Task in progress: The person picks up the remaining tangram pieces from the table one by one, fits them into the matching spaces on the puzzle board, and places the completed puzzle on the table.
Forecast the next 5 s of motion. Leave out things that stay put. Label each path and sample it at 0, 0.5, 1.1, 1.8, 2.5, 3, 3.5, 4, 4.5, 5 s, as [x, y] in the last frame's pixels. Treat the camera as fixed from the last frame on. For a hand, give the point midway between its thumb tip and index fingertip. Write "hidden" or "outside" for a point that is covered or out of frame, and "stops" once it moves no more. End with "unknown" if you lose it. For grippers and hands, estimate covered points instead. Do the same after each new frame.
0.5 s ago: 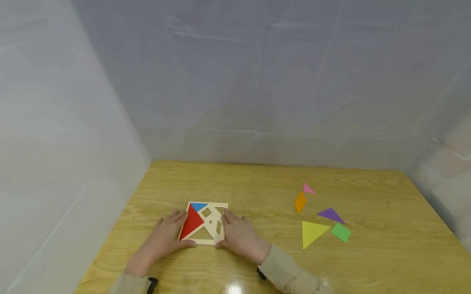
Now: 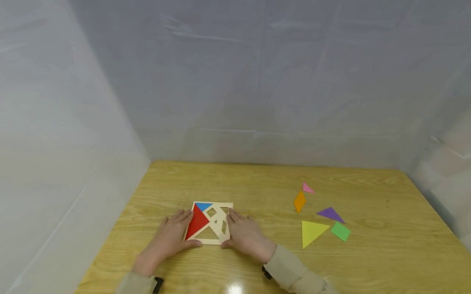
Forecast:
wooden tangram puzzle board: [210, 222] [214, 222] [220, 222] [229, 222] [235, 222] [238, 222] [243, 222] [248, 222] [253, 223] [259, 223]
left hand: [193, 225] [198, 224] [204, 224] [212, 224] [218, 225] [219, 225] unknown
right hand: [219, 227] [223, 228] [230, 228] [238, 229] [244, 229] [247, 229] [252, 229] [257, 229] [263, 229] [268, 229]

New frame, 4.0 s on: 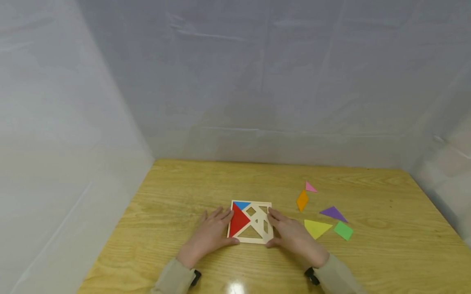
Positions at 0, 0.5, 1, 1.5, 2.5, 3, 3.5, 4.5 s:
wooden tangram puzzle board: [251, 220] [256, 221] [261, 222] [265, 222] [268, 224] stops
right hand: [260, 227] [265, 227] [271, 227] [274, 228] [277, 230] [277, 230] [277, 228] [302, 229]

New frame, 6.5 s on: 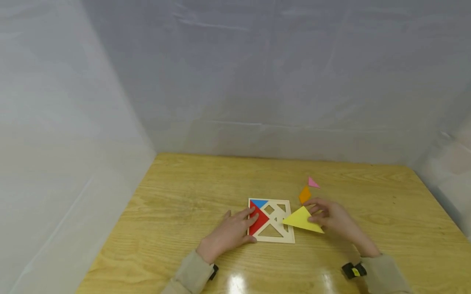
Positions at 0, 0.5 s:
large yellow triangle piece: [302, 220] [285, 228]
right hand: [296, 209] [279, 217]

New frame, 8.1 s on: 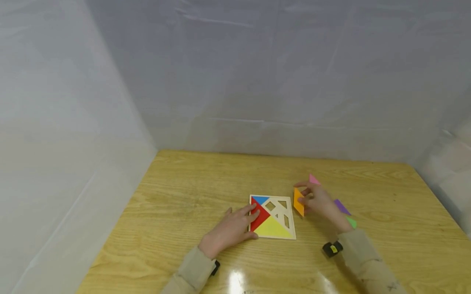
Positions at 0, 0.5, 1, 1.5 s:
orange parallelogram piece: [299, 203] [292, 208] [289, 217] [288, 220]
right hand: [288, 192] [282, 198] [277, 206] [276, 210]

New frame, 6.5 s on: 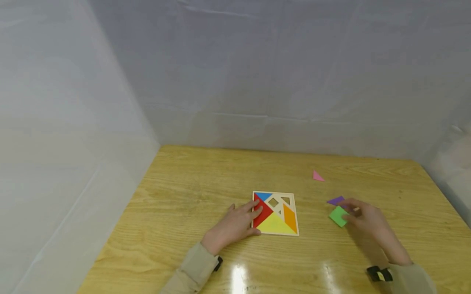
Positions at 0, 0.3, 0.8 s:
green square piece: [339, 216] [336, 214] [327, 212]
right hand: [332, 208] [330, 207] [321, 206]

